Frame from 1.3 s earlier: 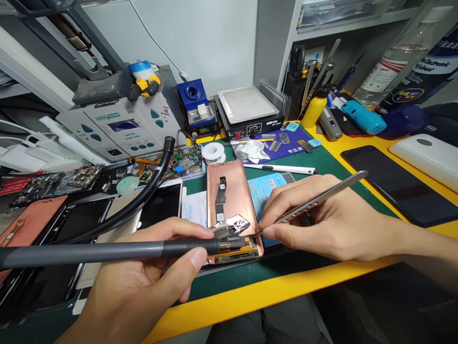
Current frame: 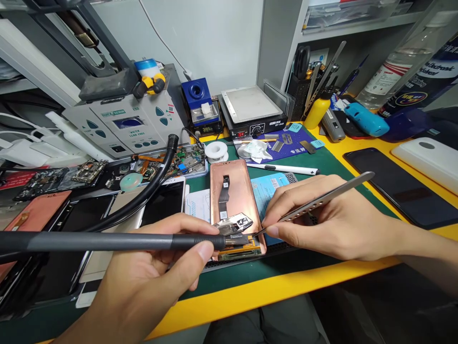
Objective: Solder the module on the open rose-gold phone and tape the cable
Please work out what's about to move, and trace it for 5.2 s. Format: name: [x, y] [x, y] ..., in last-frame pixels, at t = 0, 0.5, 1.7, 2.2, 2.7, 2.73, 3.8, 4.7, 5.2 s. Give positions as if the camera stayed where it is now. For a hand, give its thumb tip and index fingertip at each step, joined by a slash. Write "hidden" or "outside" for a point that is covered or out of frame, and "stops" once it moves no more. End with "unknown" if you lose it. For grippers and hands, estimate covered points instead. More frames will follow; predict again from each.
perforated metal tweezers: [317, 203] [316, 204] [317, 206] [318, 207] [320, 210] stops
right hand: [265, 228]/[264, 241] [266, 232]/[265, 242] [264, 235]/[260, 242] [264, 237]/[261, 244] [267, 237]/[259, 244] stops

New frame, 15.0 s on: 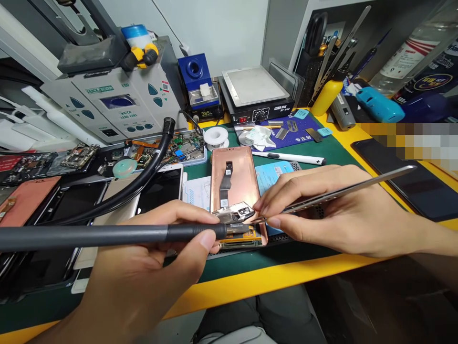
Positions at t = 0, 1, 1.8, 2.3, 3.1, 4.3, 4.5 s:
perforated metal tweezers: [335, 194] [334, 202] [351, 211] [343, 199] stops
left hand: [208, 229]/[215, 230] [205, 225]/[212, 229] [204, 224]/[212, 226] [203, 220]/[212, 222] [211, 220]/[215, 222] [206, 218]/[213, 219] [207, 217]/[212, 217]
right hand: [268, 220]/[262, 223] [268, 235]/[261, 236] [270, 233]/[258, 236] [272, 226]/[264, 230] stops

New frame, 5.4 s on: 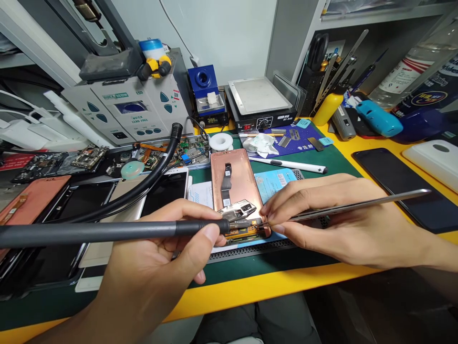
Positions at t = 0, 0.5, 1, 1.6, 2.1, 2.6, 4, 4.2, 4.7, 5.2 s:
gray soldering iron: [137, 230] [137, 230] [137, 231] [137, 232] [141, 236] [140, 237] [137, 212] stops
perforated metal tweezers: [345, 207] [350, 211] [343, 199] [335, 167] [327, 188] [329, 192] [328, 188] [324, 187] stops
left hand: [213, 220]/[215, 221] [213, 221]/[216, 222] [214, 222]/[215, 222] [215, 222]/[216, 222] [216, 226]/[220, 225] [215, 229]/[220, 225] [215, 203]/[214, 228] [214, 202]/[211, 230] [214, 205]/[211, 227] [213, 209]/[213, 226]
right hand: [274, 229]/[268, 233] [275, 231]/[268, 235] [275, 223]/[273, 227] [273, 196]/[281, 193] [274, 231]/[277, 220] [272, 231]/[273, 222] [273, 231]/[278, 218] [275, 232]/[278, 218] [273, 232]/[278, 215] [273, 233]/[276, 214]

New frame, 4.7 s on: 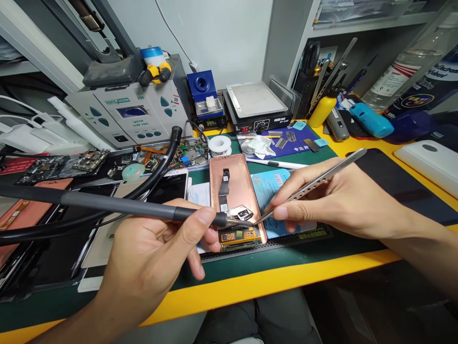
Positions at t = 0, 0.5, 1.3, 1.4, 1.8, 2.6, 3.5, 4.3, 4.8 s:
gray soldering iron: [139, 208] [138, 211] [136, 216] [135, 216] [133, 217] [134, 220] [125, 236] [122, 225] [122, 234]
perforated metal tweezers: [313, 184] [315, 185] [314, 185] [312, 187] [313, 186] [315, 187] [314, 183] [307, 174] [315, 185]
left hand: [213, 204]/[210, 226] [212, 208]/[212, 225] [209, 218]/[212, 216] [208, 217]/[211, 217] [207, 217]/[208, 218] [215, 219]/[211, 218] [213, 238]/[210, 231] [205, 220]/[208, 219] [202, 228]/[209, 224]
right hand: [269, 228]/[274, 213] [269, 229]/[271, 212] [273, 230]/[269, 214] [273, 230]/[272, 216] [272, 224]/[271, 216] [273, 231]/[273, 216] [277, 229]/[275, 213] [272, 208]/[286, 204] [277, 236]/[276, 213]

